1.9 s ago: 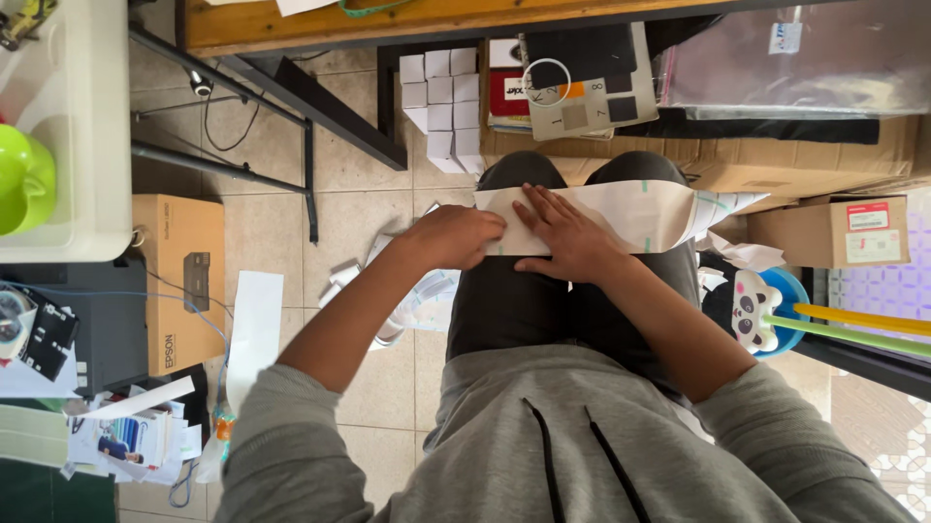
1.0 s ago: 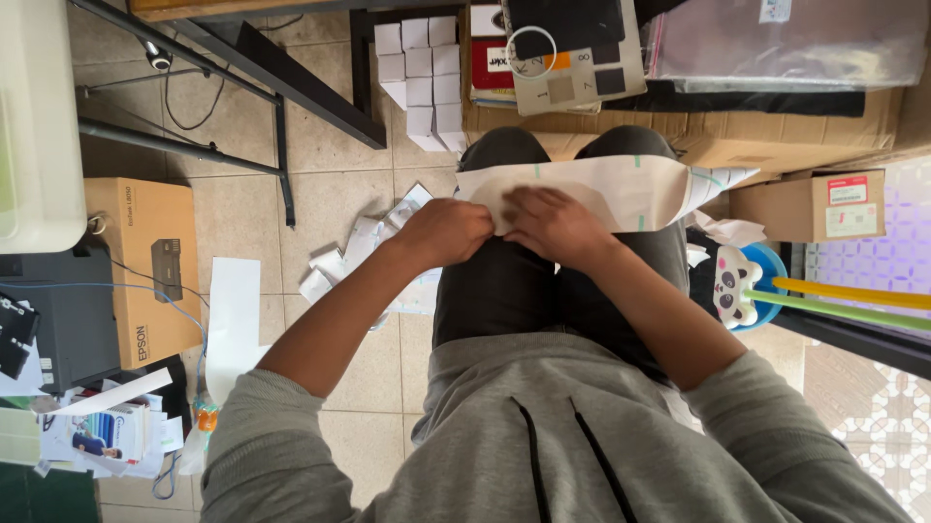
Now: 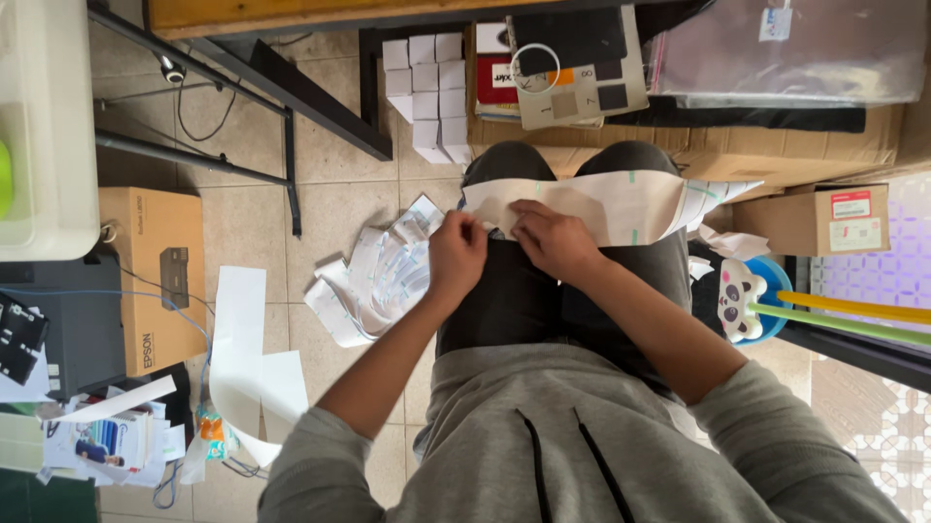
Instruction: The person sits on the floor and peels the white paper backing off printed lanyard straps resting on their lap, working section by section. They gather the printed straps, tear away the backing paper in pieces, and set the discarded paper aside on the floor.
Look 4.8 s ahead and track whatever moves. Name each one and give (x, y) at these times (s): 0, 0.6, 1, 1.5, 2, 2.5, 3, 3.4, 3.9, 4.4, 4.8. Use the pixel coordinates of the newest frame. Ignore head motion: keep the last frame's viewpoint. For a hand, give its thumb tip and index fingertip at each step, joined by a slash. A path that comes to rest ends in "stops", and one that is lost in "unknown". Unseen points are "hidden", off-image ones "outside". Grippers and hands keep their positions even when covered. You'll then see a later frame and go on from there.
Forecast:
torn piece of backing paper: hidden hidden hidden hidden (430, 191) (451, 234) (371, 259) (486, 246) (765, 297) hidden hidden
left hand: (481, 220)/(474, 221) (464, 237)/(462, 228) (432, 210)/(429, 193) (476, 180)/(478, 182) (427, 148)/(435, 147) (483, 169)/(483, 178) (362, 227)/(367, 227) (482, 208)/(492, 205) (652, 301)/(670, 253) (500, 248)/(504, 228) (507, 246)/(500, 201)
right hand: (512, 237)/(517, 228) (498, 231)/(502, 216) (497, 230)/(500, 223) (498, 227)/(503, 221) (499, 204)/(500, 172) (505, 209)/(503, 178) (506, 205)/(509, 164) (513, 201)/(484, 191) (803, 248)/(783, 271) (751, 243)/(815, 221) (575, 236)/(563, 224)

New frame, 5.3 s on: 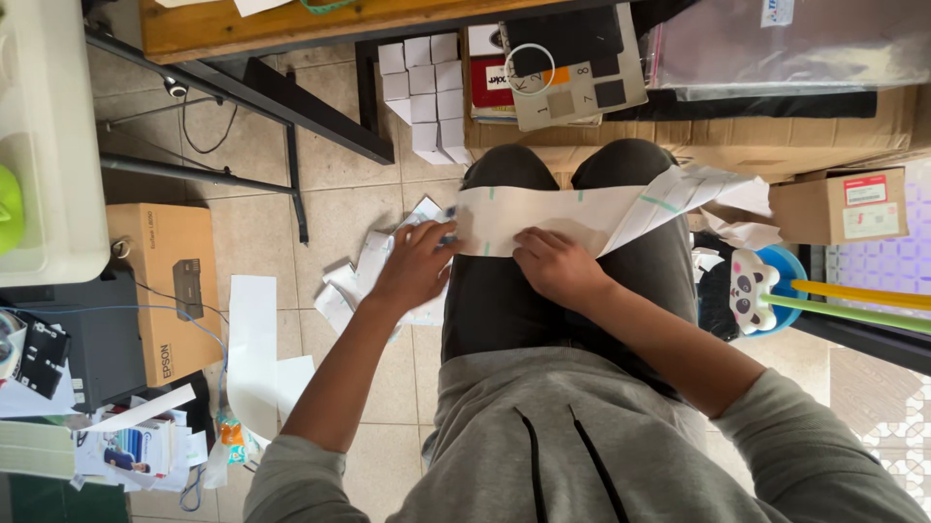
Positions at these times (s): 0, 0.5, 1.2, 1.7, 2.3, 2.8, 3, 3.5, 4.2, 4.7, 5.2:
printed lanyard straps with white paper backing: (575, 221) (580, 217) (571, 217) (573, 219) (570, 218) (578, 218) (579, 217) (582, 219) (580, 218) (589, 207) (578, 212)
torn piece of backing paper: hidden hidden hidden hidden hidden hidden (468, 183) (476, 168) (367, 229) (565, 254) (846, 250)
left hand: (452, 262)/(462, 243) (488, 248)/(497, 243) (432, 213)/(442, 202) (457, 224)/(459, 228) (440, 216)/(436, 209) (479, 194)/(485, 189) (466, 164)/(467, 160) (490, 187)/(486, 180) (353, 208)/(355, 201) (572, 255)/(570, 226) (540, 263)/(537, 182)
right hand: (524, 258)/(522, 252) (522, 255)/(521, 253) (516, 263)/(500, 237) (505, 243)/(502, 231) (508, 237)/(509, 213) (514, 234)/(519, 224) (511, 232)/(519, 220) (500, 227)/(503, 193) (521, 221)/(520, 181) (587, 201)/(544, 189) (831, 241)/(829, 244)

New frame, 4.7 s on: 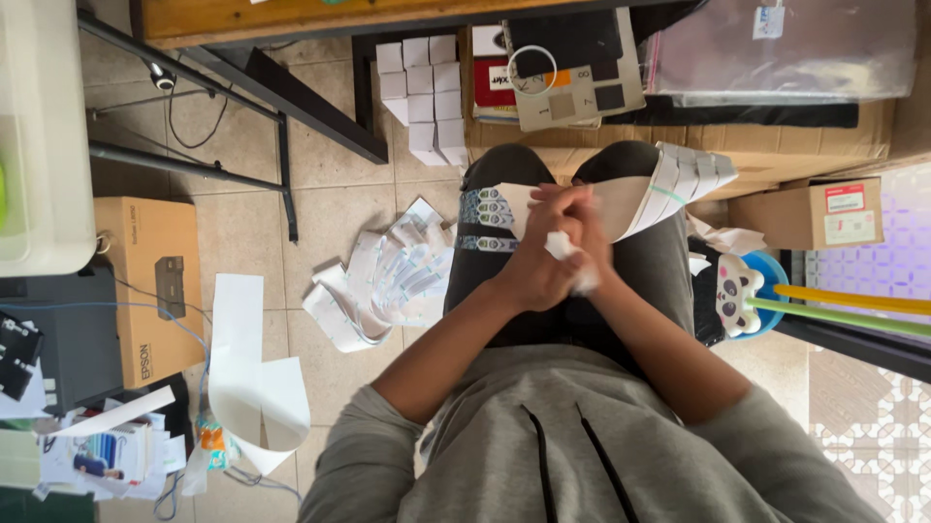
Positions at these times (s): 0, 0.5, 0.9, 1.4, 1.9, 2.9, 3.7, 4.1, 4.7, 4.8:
printed lanyard straps with white paper backing: (589, 208) (578, 212) (577, 210) (564, 200) (566, 228) (577, 228) (573, 231) (564, 232) (567, 225) (568, 223)
torn piece of backing paper: (566, 253) (830, 255) (792, 303) hidden hidden hidden hidden hidden hidden hidden
left hand: (575, 253)/(573, 225) (540, 262)/(539, 182) (517, 251)/(489, 181) (481, 239)/(469, 228) (466, 244)/(452, 234) (547, 269)/(548, 254) (522, 241)/(527, 234) (527, 249)/(522, 236) (538, 239)/(532, 230) (537, 234)/(532, 229)
right hand: (588, 202)/(545, 189) (817, 245)/(815, 249) (762, 286)/(804, 289) (652, 222)/(636, 157) (661, 254)/(669, 233) (572, 272)/(566, 262) (564, 272)/(572, 270) (543, 253)/(552, 232) (551, 241)/(559, 234) (552, 242)/(559, 235)

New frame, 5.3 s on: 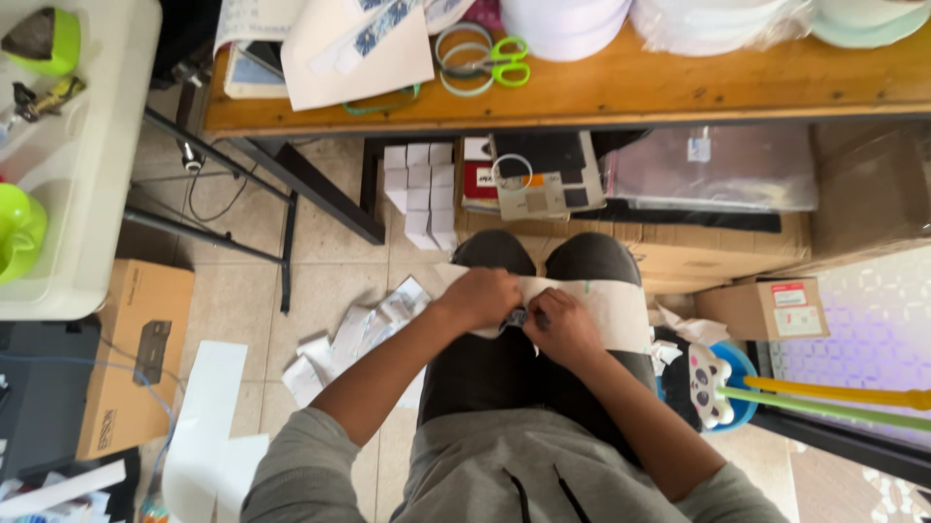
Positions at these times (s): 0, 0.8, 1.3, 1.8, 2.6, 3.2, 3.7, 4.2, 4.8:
printed lanyard straps with white paper backing: (545, 299) (551, 307) (552, 306) (553, 307) (555, 303) (545, 315) (572, 318) (569, 322) (554, 314)
torn piece of backing paper: hidden hidden (460, 250) (472, 268) (429, 278) (394, 286) (688, 274) (786, 345) hidden
left hand: (513, 303)/(510, 301) (497, 268)/(493, 265) (495, 270)/(493, 269) (482, 278)/(476, 269) (494, 321)/(498, 316) (363, 268)/(353, 261) (603, 298)/(610, 263) (507, 343)/(513, 303) (458, 323)/(465, 302)
right hand: (528, 317)/(535, 311) (525, 286)/(525, 283) (526, 284)/(527, 284) (500, 291)/(516, 285) (519, 273)/(528, 279) (519, 267)/(516, 243) (693, 272)/(693, 260) (757, 331)/(792, 320) (621, 297)/(640, 256)

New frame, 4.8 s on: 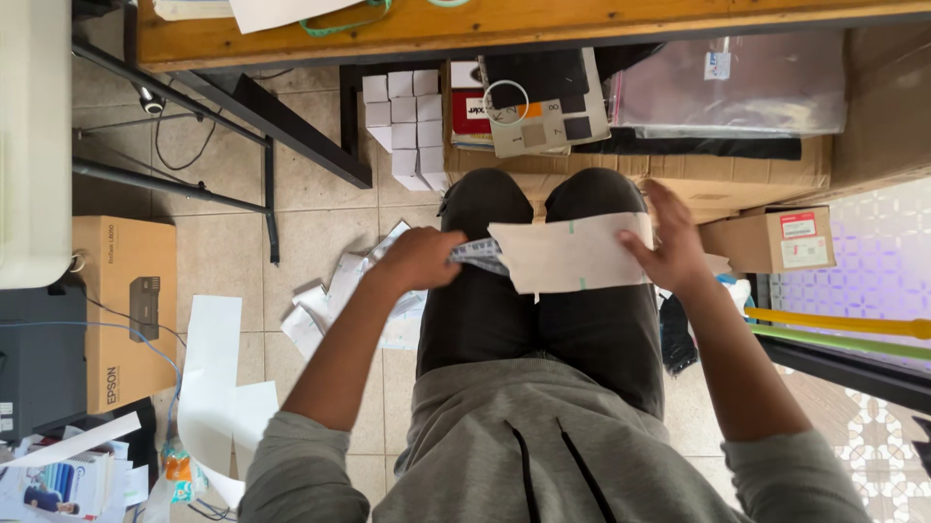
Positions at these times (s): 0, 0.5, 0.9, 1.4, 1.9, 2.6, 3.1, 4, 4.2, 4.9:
printed lanyard straps with white paper backing: (553, 254) (525, 237) (533, 234) (529, 232) (539, 229) (549, 233) (552, 234) (553, 236) (553, 237) (545, 236)
torn piece of backing paper: hidden hidden hidden hidden hidden hidden hidden (452, 236) (459, 230) (289, 327)
left hand: (452, 268)/(459, 245) (418, 256)/(417, 206) (495, 261)/(495, 255) (500, 254)/(497, 256) (469, 220)/(462, 214) (466, 231)/(450, 242) (475, 228)/(473, 227) (439, 205)/(444, 200) (486, 247)/(447, 212) (288, 306)/(271, 334)
right hand: (624, 233)/(647, 188) (512, 276)/(504, 235) (514, 268)/(514, 261) (517, 261)/(519, 258) (516, 252)/(518, 244) (494, 243)/(508, 215) (499, 234)/(506, 231) (492, 244)/(502, 201) (488, 251)/(500, 202) (476, 266)/(510, 194)

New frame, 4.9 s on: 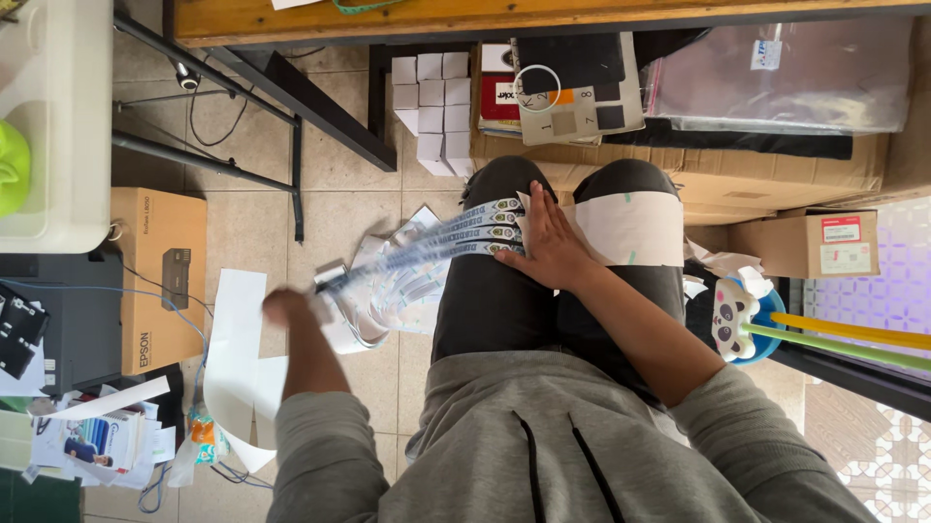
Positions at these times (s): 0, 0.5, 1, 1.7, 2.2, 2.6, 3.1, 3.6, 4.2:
printed lanyard straps with white paper backing: (570, 228) (568, 229) (571, 233) (571, 233) (571, 233) (569, 231) (551, 225) (559, 224) (571, 225)
torn piece of backing paper: (310, 305) (321, 243) (743, 255) (792, 330) (779, 319) (744, 281) stops
left hand: (310, 284)/(293, 311) (287, 237)/(272, 223) (610, 328)/(622, 296) (457, 217)/(459, 199) (449, 239)/(454, 202) (461, 248)/(463, 196) (392, 226)/(402, 208) (516, 265)/(516, 247) (486, 217)/(479, 218)
right hand: (497, 255)/(537, 183) (508, 249)/(562, 165) (762, 266)/(733, 252) (814, 283)/(836, 281) (831, 275)/(865, 295) (812, 251)/(862, 227) (575, 253)/(578, 212) (543, 262)/(539, 255) (547, 253)/(548, 252)

